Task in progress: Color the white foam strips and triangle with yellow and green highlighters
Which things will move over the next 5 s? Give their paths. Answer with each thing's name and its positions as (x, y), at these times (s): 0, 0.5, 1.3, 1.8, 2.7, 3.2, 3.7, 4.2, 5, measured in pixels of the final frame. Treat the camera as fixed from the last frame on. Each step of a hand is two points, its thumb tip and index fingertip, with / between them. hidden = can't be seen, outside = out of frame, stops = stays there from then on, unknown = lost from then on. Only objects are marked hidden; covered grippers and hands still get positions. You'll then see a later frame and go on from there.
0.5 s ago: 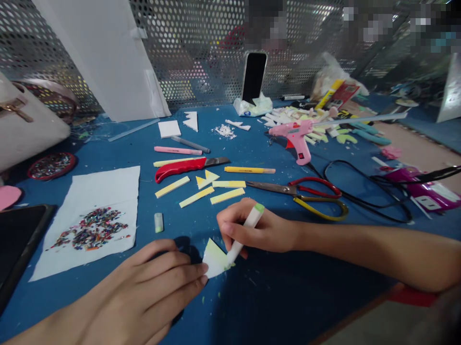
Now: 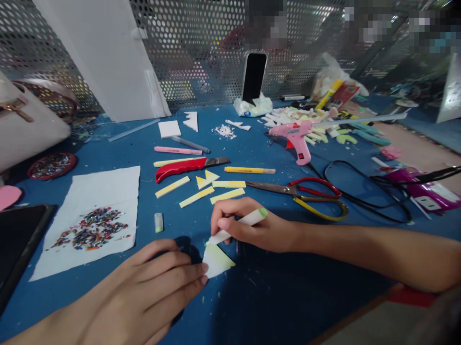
white highlighter with green end: (237, 226) (244, 234) (240, 223) (241, 231) (244, 237) (246, 236) (241, 231) (238, 229) (241, 232)
right hand: (216, 228)/(219, 240) (221, 227)/(229, 251) (221, 219)/(225, 243) (218, 228)/(223, 246) (220, 229)/(228, 252) (221, 230)/(231, 254) (219, 226)/(226, 247) (218, 228)/(224, 246) (220, 230)/(229, 253)

